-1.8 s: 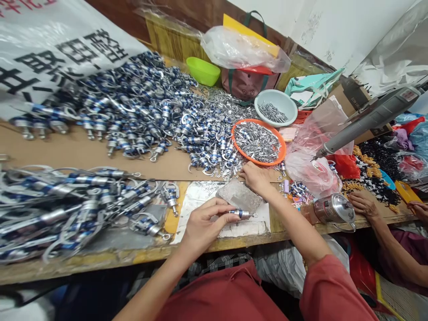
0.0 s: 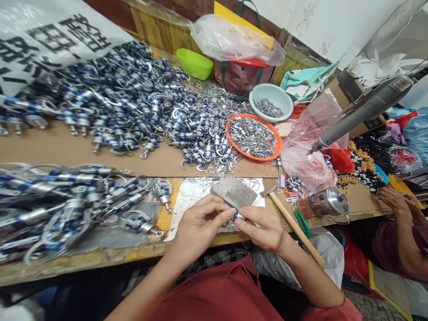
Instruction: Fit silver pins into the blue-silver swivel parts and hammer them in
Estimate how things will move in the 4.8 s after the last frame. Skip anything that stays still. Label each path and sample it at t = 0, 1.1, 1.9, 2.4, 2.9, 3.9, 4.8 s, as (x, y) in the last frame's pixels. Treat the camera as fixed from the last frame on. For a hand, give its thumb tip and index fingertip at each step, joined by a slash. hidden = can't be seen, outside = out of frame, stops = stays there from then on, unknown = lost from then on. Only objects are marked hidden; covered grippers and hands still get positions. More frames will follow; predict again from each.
wooden-handled hammer: (292, 223) (292, 223) (292, 223) (292, 223) (292, 223) (292, 223) (271, 223)
left hand: (234, 212)/(234, 216) (233, 215)/(234, 219) (235, 214)/(219, 200) stops
right hand: (246, 229)/(231, 229) (247, 227)/(235, 229) (256, 184)/(249, 179) (240, 204)/(231, 209) (240, 204)/(237, 206) (246, 198)/(238, 195) (271, 224)/(257, 208)

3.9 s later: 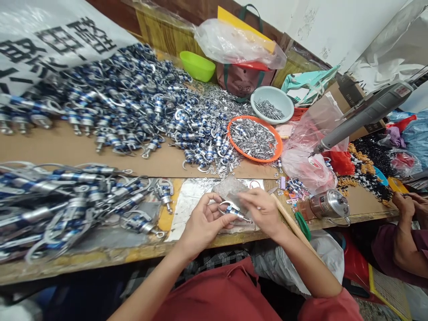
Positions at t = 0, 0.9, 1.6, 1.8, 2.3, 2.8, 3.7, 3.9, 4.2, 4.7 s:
wooden-handled hammer: (292, 222) (272, 225) (278, 226) (275, 223) (285, 209) (286, 214) stops
blue-silver swivel part: hidden hidden hidden hidden hidden hidden (229, 190) (229, 199) (228, 206) (234, 211)
right hand: (248, 199)/(240, 196) (272, 226)/(258, 209) (271, 223)/(259, 205) (270, 225)/(257, 207) (280, 206)/(279, 193) (264, 184)/(260, 180) (250, 173)/(247, 175) (238, 197)/(235, 202) (235, 206)/(232, 210) (239, 221)/(236, 210)

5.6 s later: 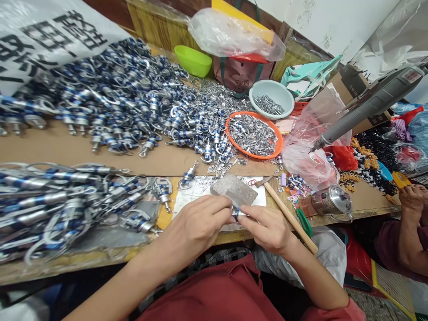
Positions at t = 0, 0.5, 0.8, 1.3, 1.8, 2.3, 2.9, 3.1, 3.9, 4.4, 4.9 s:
wooden-handled hammer: (286, 212) (286, 212) (286, 212) (286, 212) (286, 212) (286, 212) (286, 212) (286, 212) (282, 207) (277, 222) (269, 190)
left hand: (229, 215)/(230, 224) (236, 211)/(235, 203) (234, 210)/(224, 189) (234, 210)/(222, 189) (233, 206)/(218, 187) (232, 206)/(220, 187) (232, 206)/(220, 187) (232, 207)/(220, 187) (232, 208)/(220, 188) (232, 207)/(217, 186) (230, 207)/(229, 206)
right hand: (249, 224)/(238, 221) (241, 221)/(237, 218) (255, 191)/(250, 194) (264, 171)/(259, 172) (244, 196)/(235, 193) (243, 198)/(232, 199) (245, 206)/(231, 206) (240, 205)/(230, 206) (276, 207)/(274, 196) (276, 222)/(259, 207) (273, 185)/(267, 180)

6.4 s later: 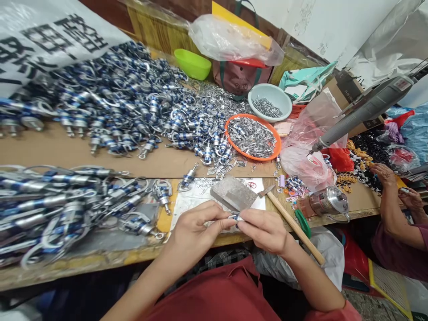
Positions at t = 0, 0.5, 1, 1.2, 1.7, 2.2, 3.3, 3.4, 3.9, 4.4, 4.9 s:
wooden-handled hammer: (292, 222) (292, 222) (292, 222) (292, 222) (292, 222) (292, 222) (288, 214) (280, 218) (281, 225) (291, 223) (291, 223)
blue-silver swivel part: (235, 218) (235, 222) (236, 214) (234, 213) (233, 212) (233, 209) (234, 212) (233, 212) (233, 211) (233, 212) (236, 216)
left hand: (234, 218)/(235, 227) (232, 223)/(238, 229) (237, 219)/(232, 201) (235, 211)/(226, 193) (233, 210)/(220, 190) (234, 210)/(221, 189) (233, 210)/(221, 189) (233, 209)/(221, 189) (233, 208)/(220, 189) (231, 212)/(231, 211) (233, 215)/(234, 215)
right hand: (247, 232)/(235, 229) (249, 232)/(237, 232) (242, 223)/(241, 219) (251, 192)/(243, 193) (258, 168)/(251, 166) (243, 204)/(231, 207) (274, 207)/(273, 195) (269, 213)/(264, 195) (264, 218)/(255, 200) (261, 174)/(254, 172) (261, 172)/(254, 171)

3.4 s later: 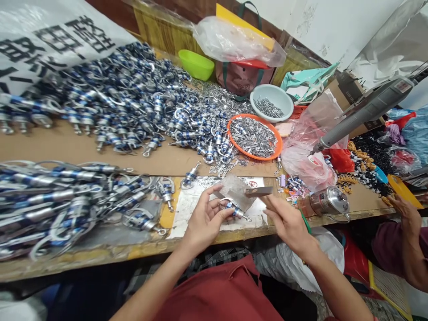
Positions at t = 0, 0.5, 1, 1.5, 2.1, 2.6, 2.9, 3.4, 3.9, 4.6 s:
wooden-handled hammer: (281, 216) (282, 223) (292, 221) stops
left hand: (235, 207)/(223, 188) (235, 206)/(222, 187) (233, 210)/(232, 209) (235, 213)/(236, 212) (235, 216)/(234, 199) (235, 217)/(238, 216) (233, 216)/(237, 221) (236, 212)/(229, 193) (236, 211)/(227, 187) (237, 211)/(228, 184)
right hand: (270, 211)/(266, 193) (265, 216)/(257, 198) (262, 174)/(256, 171) (263, 171)/(256, 170) (238, 211)/(233, 210) (248, 226)/(241, 220) (254, 223)/(240, 221) (247, 188)/(243, 190) (259, 170)/(251, 167) (238, 197)/(228, 197)

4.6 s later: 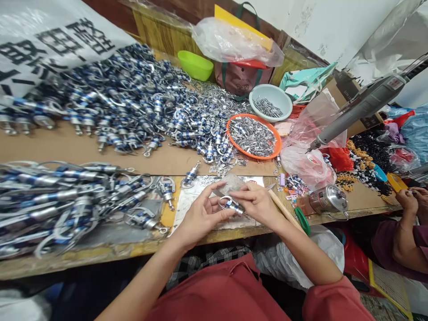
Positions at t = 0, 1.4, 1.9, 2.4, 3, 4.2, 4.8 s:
wooden-handled hammer: (289, 217) (283, 207) (251, 182) stops
blue-silver swivel part: (191, 176) (191, 176) (191, 176) (189, 172) (236, 199) (238, 205) (238, 210)
right hand: (238, 196)/(228, 196) (275, 199)/(274, 189) (257, 171)/(250, 168) (250, 167)/(244, 164) (256, 171)/(250, 171) (250, 216)/(237, 214) (252, 222)/(238, 218)

